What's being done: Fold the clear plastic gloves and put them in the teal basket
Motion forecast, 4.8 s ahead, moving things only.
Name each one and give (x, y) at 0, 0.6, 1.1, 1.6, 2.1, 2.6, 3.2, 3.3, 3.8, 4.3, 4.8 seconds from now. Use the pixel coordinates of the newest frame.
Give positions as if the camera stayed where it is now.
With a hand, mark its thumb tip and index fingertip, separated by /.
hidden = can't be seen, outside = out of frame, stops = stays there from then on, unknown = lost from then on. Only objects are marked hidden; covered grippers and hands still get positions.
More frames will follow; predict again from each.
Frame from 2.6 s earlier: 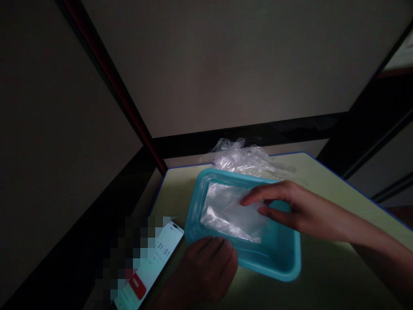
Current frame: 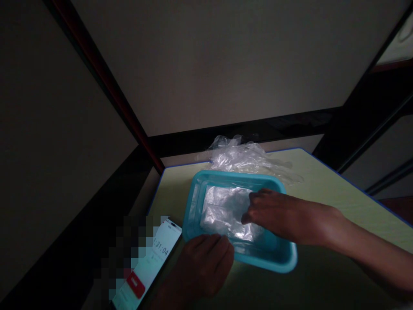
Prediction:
teal plastic basket: (240, 220) (240, 221) (240, 221) (239, 221) (239, 220) (240, 220) (240, 221) (240, 220) (239, 220) (238, 218) (225, 204)
folded clear plastic glove: (236, 214) (233, 215) (232, 214) (233, 214) (232, 214) (232, 215) (232, 216) (231, 215) (231, 214) (231, 212) (223, 205)
left hand: (229, 257)/(233, 251) (228, 258)/(232, 252) (229, 257)/(233, 251) (227, 257)/(232, 250) (228, 256)/(233, 250) (228, 257)/(233, 251) (228, 255)/(233, 250) (228, 255)/(233, 250) (229, 256)/(233, 249) (227, 252)/(231, 246) (215, 234)/(220, 231)
right hand: (256, 221)/(247, 228) (252, 226)/(240, 231) (253, 225)/(233, 225) (257, 225)/(242, 227) (251, 221)/(240, 223) (251, 224)/(241, 227) (251, 224)/(238, 228) (249, 222)/(236, 226) (249, 213)/(234, 212) (251, 205)/(239, 207) (251, 180)/(238, 182)

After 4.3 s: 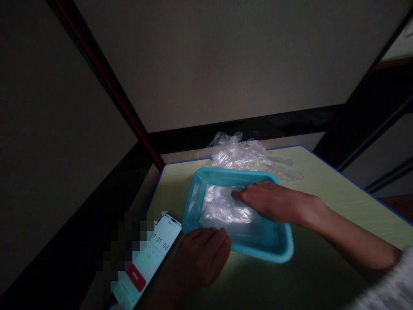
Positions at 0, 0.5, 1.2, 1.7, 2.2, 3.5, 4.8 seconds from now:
teal plastic basket: (237, 214) (225, 201) (187, 184) stops
folded clear plastic glove: (230, 208) (222, 201) (193, 185) stops
clear plastic glove: hidden hidden (245, 183) (244, 185) (242, 185) (248, 209) (266, 223)
left hand: (226, 247)/(231, 241) (215, 229)/(220, 227) (187, 200)/(188, 200) (186, 197)/(190, 191) (248, 234)/(251, 229) (237, 232)/(247, 231) (224, 222)/(239, 220)
right hand: (250, 202)/(238, 203) (251, 177)/(238, 179) (262, 177)/(253, 177) (260, 188)/(252, 186) (247, 196)/(243, 184) (278, 244)/(259, 217) (293, 204)/(281, 193)

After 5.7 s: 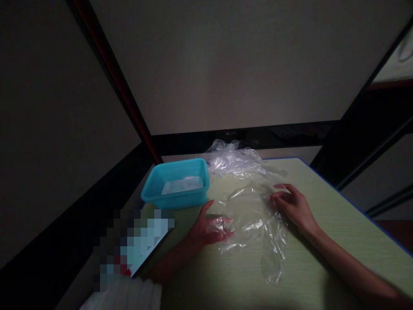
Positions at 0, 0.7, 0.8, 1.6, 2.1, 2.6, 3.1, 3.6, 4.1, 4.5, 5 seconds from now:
clear plastic glove: (250, 226) (253, 228) (251, 229) (239, 231) (237, 230) (238, 227) (253, 249) (244, 240) (241, 239) (239, 235) (240, 226)
left hand: (224, 234)/(213, 200) (221, 252)/(215, 204) (219, 248)/(215, 205) (213, 230)/(220, 228) (233, 275)/(241, 232) (224, 238)/(230, 241) (231, 241)/(227, 248) (218, 224)/(212, 211) (203, 217)/(204, 205) (227, 250)/(229, 246) (237, 272)/(238, 259)
right hand: (270, 195)/(274, 189) (286, 197)/(283, 186) (288, 194)/(286, 184) (268, 253)/(265, 247) (253, 229)/(259, 238) (254, 246)/(247, 226) (259, 215)/(266, 235) (262, 198)/(266, 209) (268, 205)/(259, 201) (245, 235)/(234, 211) unknown

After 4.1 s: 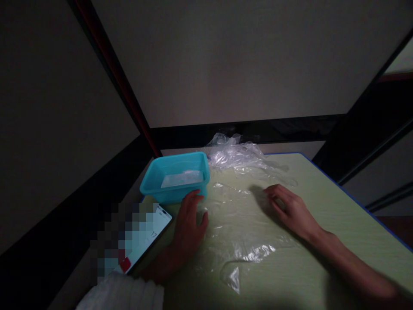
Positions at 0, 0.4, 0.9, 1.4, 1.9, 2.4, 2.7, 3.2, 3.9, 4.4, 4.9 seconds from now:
clear plastic glove: (240, 232) (238, 229) (239, 220) (238, 216) (238, 213) (239, 212) (238, 210) (238, 217) (245, 239) (238, 240) (241, 239)
left hand: (202, 211)/(204, 199) (226, 243)/(228, 239) (235, 264)/(237, 252) (227, 248)/(225, 250) (232, 238)/(238, 240) (235, 245)/(238, 238) (224, 233)/(230, 241) (224, 249)/(226, 260) (230, 241)/(233, 244) (198, 206)/(203, 209) (222, 225)/(229, 216)
right hand: (268, 199)/(259, 196) (244, 229)/(234, 205) unknown

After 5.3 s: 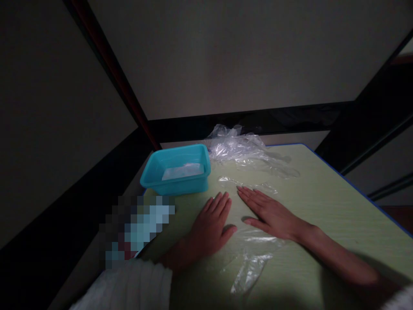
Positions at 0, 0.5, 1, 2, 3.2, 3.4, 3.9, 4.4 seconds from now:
left hand: (233, 228)/(232, 202) (233, 230)/(231, 202) (228, 230)/(218, 199) (230, 253)/(216, 205) outside/(270, 306) outside outside outside
right hand: (243, 222)/(235, 193) (255, 210)/(248, 184) (266, 191)/(264, 171) (232, 228)/(229, 199) (243, 239)/(226, 215) (238, 257)/(221, 232) (255, 218)/(244, 196) (260, 202)/(253, 183)

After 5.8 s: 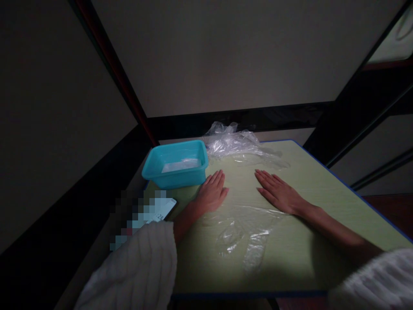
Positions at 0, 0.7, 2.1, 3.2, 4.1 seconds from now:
clear plastic glove: (242, 209) (244, 210) (242, 208) (240, 204) (236, 202)
left hand: (226, 189)/(224, 177) (225, 196)/(225, 180) (230, 221)/(235, 196) (234, 268)/(229, 264) (216, 211)/(221, 213)
right hand: (257, 190)/(253, 174) (260, 188)/(255, 171) (254, 200)/(247, 178) (259, 210)/(250, 181) (257, 219)/(246, 209)

